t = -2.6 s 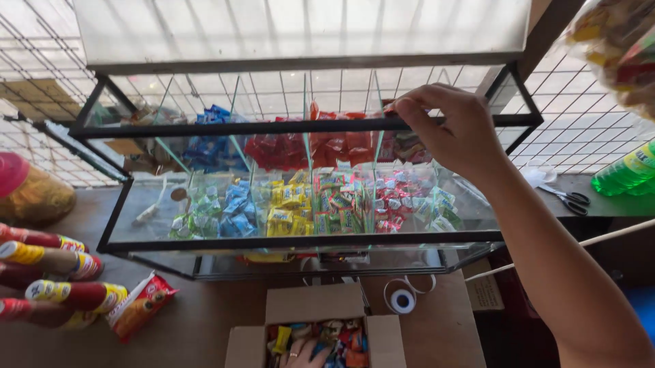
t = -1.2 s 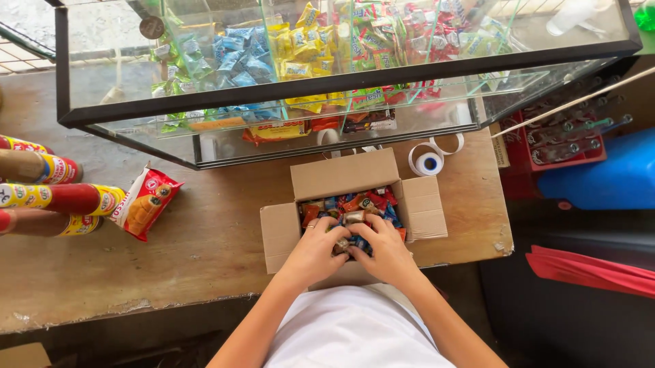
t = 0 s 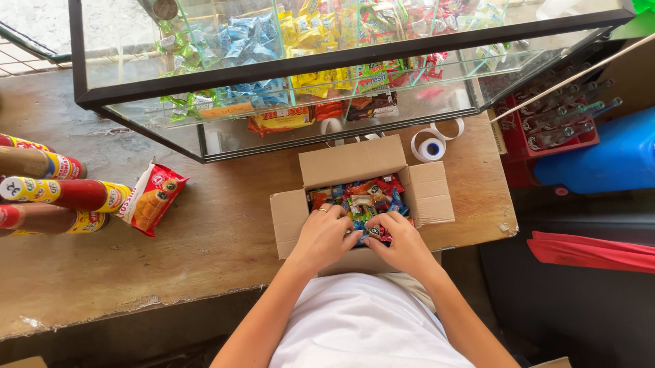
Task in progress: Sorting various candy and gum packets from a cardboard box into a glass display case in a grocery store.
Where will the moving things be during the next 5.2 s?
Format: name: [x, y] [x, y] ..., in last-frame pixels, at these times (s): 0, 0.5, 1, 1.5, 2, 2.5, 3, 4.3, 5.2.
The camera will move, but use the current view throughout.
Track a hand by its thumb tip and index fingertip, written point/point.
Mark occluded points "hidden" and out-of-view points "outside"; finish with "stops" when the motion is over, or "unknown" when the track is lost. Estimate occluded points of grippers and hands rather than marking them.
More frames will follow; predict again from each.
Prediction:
bunch of tan XO candies: [362, 202] [367, 211] [369, 212] [368, 219] [333, 215] [327, 223] hidden [334, 213] [293, 226]
left hand: [356, 234]/[349, 228] [359, 208]/[369, 192] [364, 209]/[367, 196] [359, 220]/[356, 217] [324, 214]/[320, 218] [340, 218]/[340, 210] [353, 237]/[349, 228] [325, 194]/[340, 194] [280, 204]/[285, 215]
right hand: [367, 240]/[370, 224] [430, 212]/[427, 204] [404, 205]/[399, 196] [380, 213]/[375, 207] [384, 189]/[380, 180] [372, 197]/[374, 186] [384, 212]/[368, 198] [360, 203]/[356, 194] [328, 238]/[325, 223]

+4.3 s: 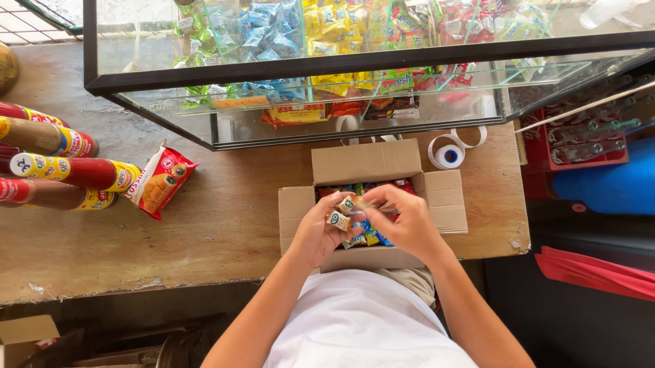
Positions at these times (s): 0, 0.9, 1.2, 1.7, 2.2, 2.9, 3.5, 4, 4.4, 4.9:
bunch of tan XO candies: [342, 214] [296, 226] [301, 234] [326, 226] [292, 225] stops
left hand: [335, 195]/[350, 196] [289, 202]/[293, 213] [303, 217]/[303, 211] [338, 220]/[339, 203] [281, 202]/[291, 205] [304, 210]/[303, 204] [300, 215]/[295, 202] [297, 215]/[297, 204] [296, 209]/[298, 207] [293, 208]/[301, 204]
right hand: [370, 208]/[367, 198] [334, 239]/[332, 224] [343, 244]/[335, 230] [357, 213]/[353, 204] [364, 242]/[347, 230] [330, 225]/[326, 216] [329, 222]/[321, 206] [332, 213]/[325, 197] [328, 222]/[322, 207] [330, 220]/[319, 210]

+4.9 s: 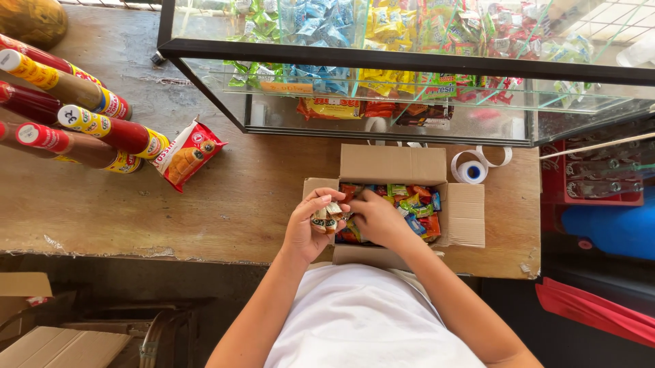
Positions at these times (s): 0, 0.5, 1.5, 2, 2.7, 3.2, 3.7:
bunch of tan XO candies: [326, 217] [327, 219] [367, 210] [368, 217] [363, 215] [374, 219] [376, 218]
left hand: [327, 198]/[334, 195] [326, 197]/[333, 195] [359, 180]/[377, 182] [367, 194]/[378, 190] [364, 193]/[374, 189] [378, 201]/[383, 197] [376, 197]/[376, 201]
right hand: [355, 216]/[346, 205] [351, 225]/[347, 210] [406, 197]/[406, 187] [429, 242]/[438, 240] [434, 227]/[437, 224] [405, 200]/[403, 200] [399, 189]/[399, 194]

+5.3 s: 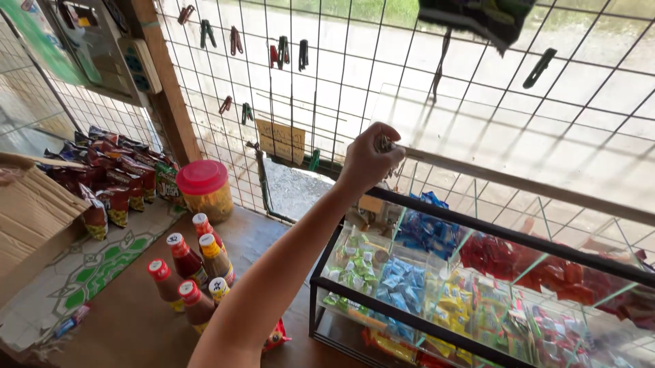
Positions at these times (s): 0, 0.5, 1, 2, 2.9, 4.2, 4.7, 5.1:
bunch of tan XO candies: [385, 145] [396, 195] [396, 195] hidden hidden hidden hidden hidden
left hand: [401, 150]/[396, 139] [414, 156]/[408, 151] [475, 272]/[472, 260] outside outside outside outside outside

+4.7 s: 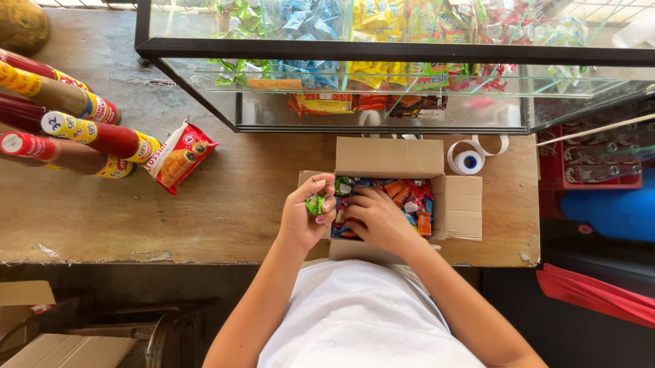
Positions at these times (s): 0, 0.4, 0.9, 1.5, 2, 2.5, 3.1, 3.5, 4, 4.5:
bunch of green candies: [316, 204] [321, 205] [321, 207] [329, 206] [322, 204] [318, 203] [343, 208] [335, 209] [327, 203] [348, 207]
left hand: [319, 182]/[327, 177] [323, 186]/[328, 180] [322, 189]/[327, 183] [324, 185]/[335, 182] [316, 181]/[327, 187] [315, 189]/[316, 178] [336, 184]/[349, 191] [333, 188]/[334, 190] [321, 187]/[331, 184] [342, 191]/[355, 182]
right hand: [350, 225]/[348, 213] [387, 210]/[387, 205] [338, 199]/[344, 181] [361, 197]/[362, 186] [354, 174]/[351, 173] [346, 208]/[345, 190] [362, 196]/[361, 190] [374, 223]/[364, 216] [372, 224]/[368, 222] [365, 187]/[362, 186]

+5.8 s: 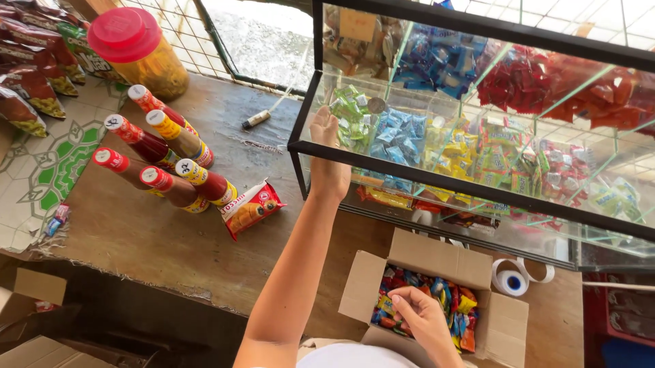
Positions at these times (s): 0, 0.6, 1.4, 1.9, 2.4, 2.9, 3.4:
yellow wrapped candy: hidden hidden hidden [437, 317] [423, 334] [468, 323] hidden
left hand: [331, 122]/[328, 108] [372, 198]/[373, 186] [420, 333]/[424, 318] [404, 298]/[402, 291] [398, 292]/[402, 289] [401, 290]/[406, 287] [396, 286]/[408, 280]
right hand: [397, 297]/[391, 297] [459, 321]/[469, 305] [446, 351]/[459, 310] [432, 329]/[441, 303] [423, 347]/[421, 324] [460, 326]/[462, 313] [441, 311]/[441, 307]

